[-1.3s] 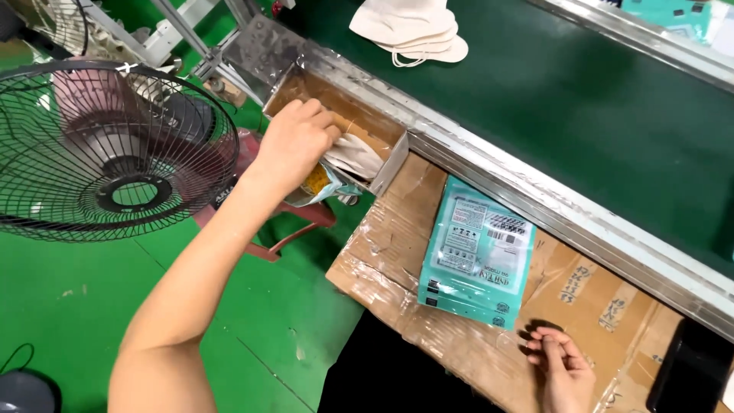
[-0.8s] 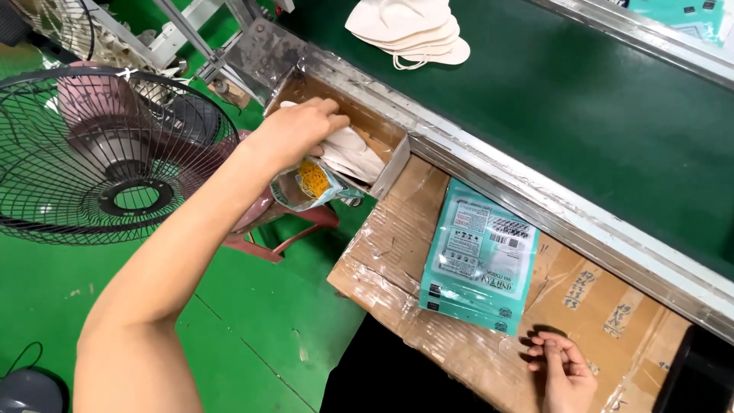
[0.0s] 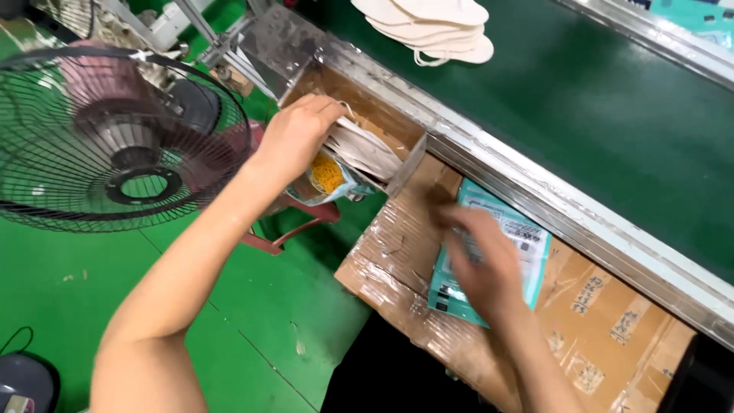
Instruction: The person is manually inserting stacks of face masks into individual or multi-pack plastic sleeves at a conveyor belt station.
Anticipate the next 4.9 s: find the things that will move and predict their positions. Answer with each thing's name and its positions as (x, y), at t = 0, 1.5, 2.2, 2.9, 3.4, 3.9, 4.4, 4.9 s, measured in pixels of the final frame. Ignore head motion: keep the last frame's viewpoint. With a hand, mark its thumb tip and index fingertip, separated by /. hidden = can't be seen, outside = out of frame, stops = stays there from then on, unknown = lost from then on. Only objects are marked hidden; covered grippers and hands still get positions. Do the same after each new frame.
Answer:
small bunch of white masks: (358, 149) (381, 179) stops
stack of white masks: (427, 25) (427, 25) (728, 324) outside outside (550, 371) (534, 378) (573, 375)
teal plastic mask pouch: (505, 247) (505, 247) (505, 247) (505, 247) (505, 247) (492, 264) (552, 306) (546, 290)
left hand: (328, 127)/(341, 113) (390, 164)/(379, 94) (704, 355)/outside outside/(635, 385) outside/(602, 372) (479, 315)/(493, 313) (541, 351)/(552, 346) (553, 365)/(547, 334)
right hand: (451, 234)/(449, 214) (470, 264)/(481, 234) outside outside outside (586, 383)/(592, 361) (545, 367)/(562, 365) (594, 383)/(616, 373)

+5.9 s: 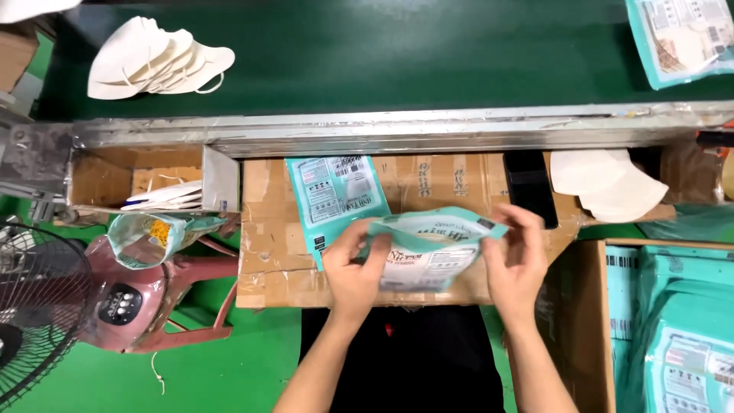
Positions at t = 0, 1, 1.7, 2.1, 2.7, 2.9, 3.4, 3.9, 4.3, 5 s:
stack of white masks: (158, 61) (158, 61) (330, 46) (488, 249) (467, 257) (457, 240) (408, 230) (385, 254) (396, 252) (401, 228)
teal plastic mask pouch: (336, 201) (336, 201) (336, 201) (336, 201) (336, 201) (336, 201) (306, 212) (302, 213) (351, 205) (406, 225)
left hand: (396, 240)/(397, 227) (398, 230)/(401, 219) (352, 80)/(358, 55) (460, 274)/(448, 205) (458, 284)/(435, 217) (447, 265)/(430, 221) (338, 232)/(341, 224) (353, 231)/(350, 222) (366, 237)/(344, 218) (433, 288)/(434, 268)
right hand: (482, 237)/(494, 216) (446, 261)/(446, 245) (483, 217)/(481, 202) (479, 254)/(482, 222) (454, 274)/(488, 217) (464, 265)/(476, 231) (426, 224)/(423, 211) (391, 237)/(399, 228) (407, 231)/(417, 212) (439, 250)/(444, 240)

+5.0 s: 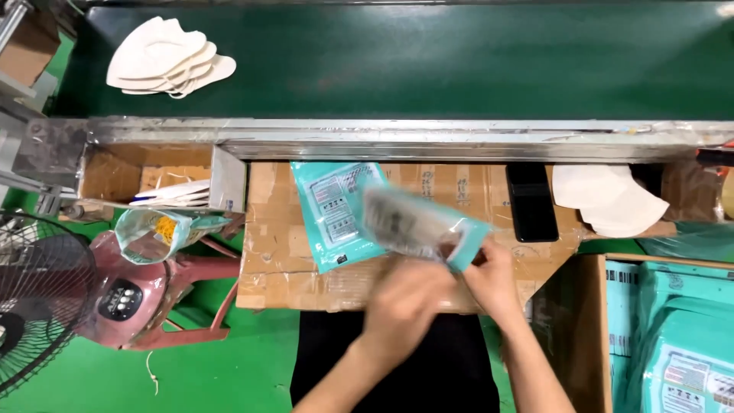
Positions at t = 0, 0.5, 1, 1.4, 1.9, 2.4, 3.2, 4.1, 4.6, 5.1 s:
stack of white masks: (411, 227) (440, 267) (445, 280) (439, 284) (617, 162) outside hidden hidden hidden hidden
teal plastic mask pouch: (419, 224) (441, 253) (447, 272) (437, 276) (426, 280) outside stops
light blue mug: hidden hidden hidden hidden hidden hidden hidden outside (486, 48) (528, 180)
left hand: (444, 287)/(446, 268) (402, 240)/(400, 231) (416, 249)/(415, 246) (425, 256)/(424, 249) (433, 266)/(425, 263) (402, 110)/(392, 77) (414, 103)/(400, 61) (416, 87)/(399, 50) (507, 109)/(434, 6) (504, 206)/(444, 104)
right hand: (449, 250)/(454, 240) (491, 232)/(489, 226) (476, 244)/(476, 243) (463, 255)/(459, 252) (451, 273)/(452, 262) outside (536, 9)/outside outside (494, 95)/outside unknown

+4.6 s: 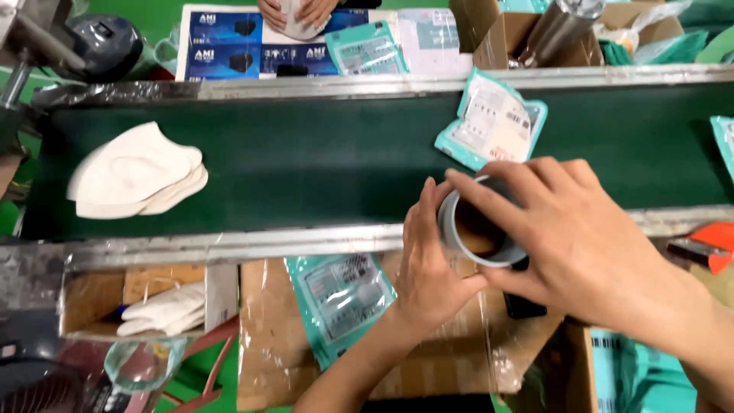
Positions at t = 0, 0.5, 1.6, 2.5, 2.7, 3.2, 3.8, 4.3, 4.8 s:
light blue mug: (482, 224) outside outside outside outside (504, 296) (558, 60) (531, 17) (521, 45)
left hand: (502, 265)/(428, 183) outside outside outside outside (506, 333)/(476, 246) (446, 219)/(423, 169) (444, 224)/(424, 177) (441, 218)/(425, 173)

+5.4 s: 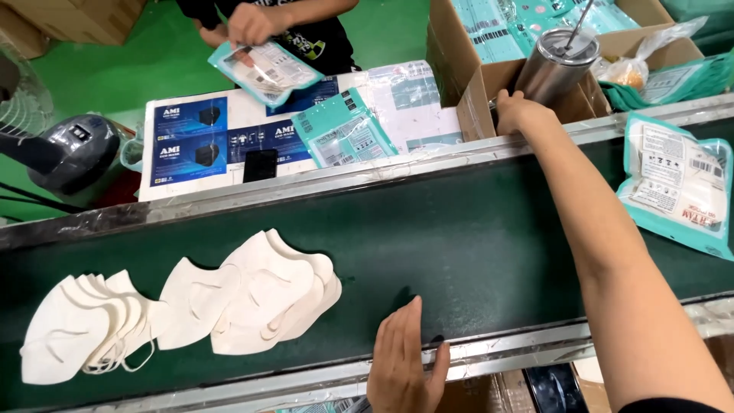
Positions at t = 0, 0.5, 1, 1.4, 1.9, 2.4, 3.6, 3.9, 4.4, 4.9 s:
light blue mug: (498, 128) (493, 153) hidden hidden hidden hidden hidden hidden hidden hidden
stack of white masks: (266, 293) (266, 293) (273, 324) outside outside outside outside outside outside outside
left hand: (441, 343)/(413, 301) (407, 386)/(384, 360) (297, 380)/(250, 346) outside outside outside outside outside outside outside
right hand: (502, 135)/(506, 97) (420, 199)/(420, 184) (287, 339)/(287, 303) outside outside outside outside outside outside outside

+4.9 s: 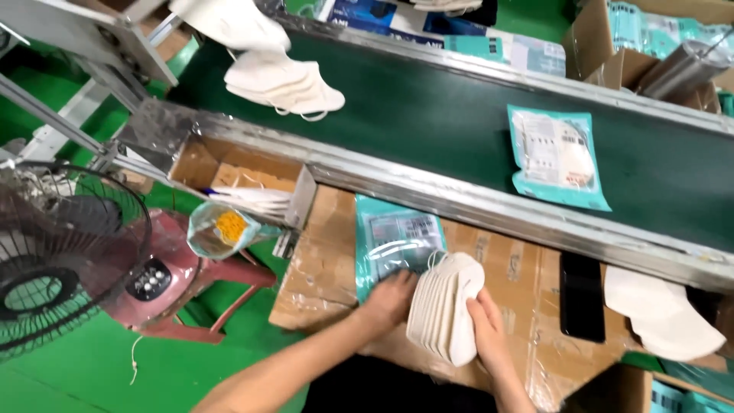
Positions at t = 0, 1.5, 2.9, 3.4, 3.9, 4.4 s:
stack of white masks: (445, 307) (450, 274) (449, 360) (455, 354) hidden hidden
teal plastic mask pouch: (398, 247) (424, 229) (454, 349) (461, 336) hidden hidden
stack of white masks: (281, 84) (281, 84) (281, 84) (281, 84) (281, 84) (421, 109)
left hand: (409, 303)/(417, 288) (432, 281)/(428, 269) (418, 325)/(419, 316) (447, 333)/(445, 329) (353, 134)/(345, 108) (431, 148)/(431, 101)
right hand: (473, 299)/(467, 277) (460, 309)/(458, 301) (495, 328)/(492, 324) (466, 335)/(464, 324) (655, 306)/(634, 291) (560, 293)/(556, 285)

